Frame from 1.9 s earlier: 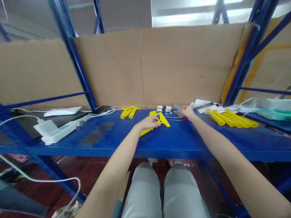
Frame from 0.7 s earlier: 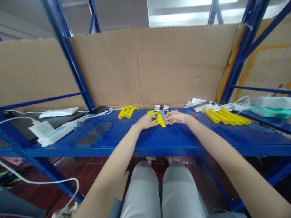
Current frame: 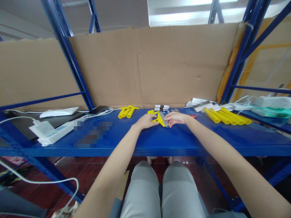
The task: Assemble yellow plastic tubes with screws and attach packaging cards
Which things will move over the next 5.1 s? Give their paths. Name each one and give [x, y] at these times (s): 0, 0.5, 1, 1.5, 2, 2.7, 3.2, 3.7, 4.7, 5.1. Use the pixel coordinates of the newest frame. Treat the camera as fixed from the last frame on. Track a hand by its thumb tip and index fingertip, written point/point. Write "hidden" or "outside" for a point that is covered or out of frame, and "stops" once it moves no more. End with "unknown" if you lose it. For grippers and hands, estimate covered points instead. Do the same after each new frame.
yellow T-shaped scraper handle: [157, 121] [158, 121] [159, 122] [161, 122] [163, 121] [148, 115] [150, 115] [154, 117] [155, 118] [155, 119]
metal scraper blade: [164, 119] [164, 119] [165, 120] [168, 120] [169, 120] [150, 111] [153, 113] [157, 115] [158, 116] [159, 117]
left hand: [159, 123]/[157, 118] [158, 123]/[160, 114] [159, 123]/[163, 119] [162, 123]/[166, 119] [163, 122]/[168, 118] [148, 116]/[150, 111] [150, 117]/[153, 113] [153, 118]/[157, 115] stops
right hand: [162, 120]/[164, 120] [162, 120]/[165, 120] [161, 120]/[164, 120] [161, 116]/[163, 117] [161, 114]/[166, 116] [168, 112]/[166, 113] [168, 114]/[166, 115] [166, 113]/[165, 114] [181, 110]/[182, 112] [176, 110]/[181, 113]

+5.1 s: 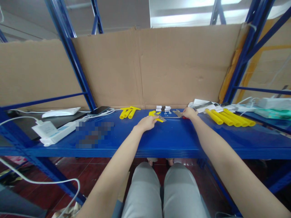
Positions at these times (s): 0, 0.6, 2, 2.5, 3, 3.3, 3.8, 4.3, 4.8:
yellow T-shaped scraper handle: [157, 120] [151, 117] [134, 126] [133, 127] [135, 126] [138, 126] stops
metal scraper blade: [161, 117] [154, 115] [141, 113] [141, 114] [150, 113] [158, 115] [159, 115] [161, 117] hidden
yellow plastic clamp plate: [153, 113] [153, 113] [152, 113] [151, 113] [161, 107] [162, 109] [163, 111] [165, 115] [164, 116]
left hand: [156, 120]/[159, 117] [151, 119]/[154, 116] [142, 117]/[142, 114] [141, 118]/[141, 116] [146, 118]/[149, 113] [153, 119]/[158, 115] [154, 119]/[158, 116] [157, 120]/[161, 117] [157, 119]/[161, 118]
right hand: [178, 111]/[183, 114] [169, 113]/[167, 112] [156, 117]/[154, 117] [156, 116]/[156, 117] [163, 108]/[160, 108] [163, 109]/[159, 110] [161, 109]/[159, 110] [162, 111]/[162, 113] [161, 111]/[161, 113]

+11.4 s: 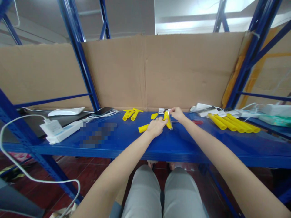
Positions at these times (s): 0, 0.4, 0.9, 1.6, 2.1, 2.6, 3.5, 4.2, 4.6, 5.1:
yellow T-shaped scraper handle: [146, 127] [146, 128] [146, 128] [146, 128] [145, 128] [159, 126] [166, 124] [167, 123] [168, 123] [156, 127]
yellow plastic clamp plate: [168, 119] [168, 120] [169, 121] [169, 122] [169, 122] [169, 123] [171, 123] [172, 122] [173, 121] [169, 113]
left hand: [161, 124]/[167, 120] [162, 125]/[168, 121] [162, 125]/[168, 122] [164, 125]/[168, 122] [165, 124]/[167, 121] [166, 128]/[168, 117] [167, 125]/[169, 118] [168, 125]/[170, 118] [169, 124]/[172, 119] [167, 118]/[171, 115]
right hand: [169, 111]/[168, 113] [168, 112]/[169, 114] [167, 114]/[169, 117] [165, 116]/[169, 115] [166, 116]/[169, 114] [166, 119]/[167, 116] [169, 118]/[169, 116] [170, 118]/[170, 116] [169, 116]/[170, 116] [173, 111]/[172, 111]

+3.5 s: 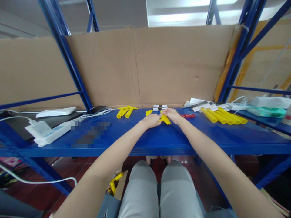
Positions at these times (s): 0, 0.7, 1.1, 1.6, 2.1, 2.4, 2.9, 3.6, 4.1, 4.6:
yellow T-shaped scraper handle: [160, 121] [161, 119] [162, 119] [151, 124] [149, 121] [149, 123] stops
yellow plastic clamp plate: [165, 119] [166, 117] [167, 117] [162, 109] [150, 106] [151, 110] stops
left hand: [161, 121]/[163, 114] [162, 121]/[164, 114] [163, 120]/[166, 115] [161, 114]/[165, 111] [153, 112]/[152, 111] [155, 115]/[153, 113] [154, 117]/[153, 113] [154, 116]/[154, 114] [153, 113]/[154, 112] [153, 113]/[153, 112]
right hand: [163, 114]/[163, 112] [164, 114]/[164, 112] [163, 112]/[164, 112] [166, 107]/[166, 107] [177, 110]/[178, 107] [175, 113]/[175, 112] [172, 112]/[168, 111] [168, 113]/[167, 112] stops

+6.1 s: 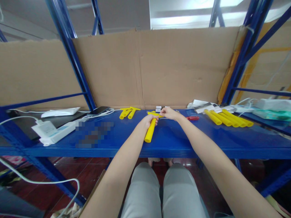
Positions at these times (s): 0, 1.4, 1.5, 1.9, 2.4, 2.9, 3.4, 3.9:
right hand: [160, 114]/[161, 116] [159, 115]/[159, 111] [159, 113]/[159, 111] [165, 108]/[165, 108] [160, 113]/[159, 111] [159, 114]/[158, 113] [163, 108]/[162, 108] [182, 114]/[181, 114]

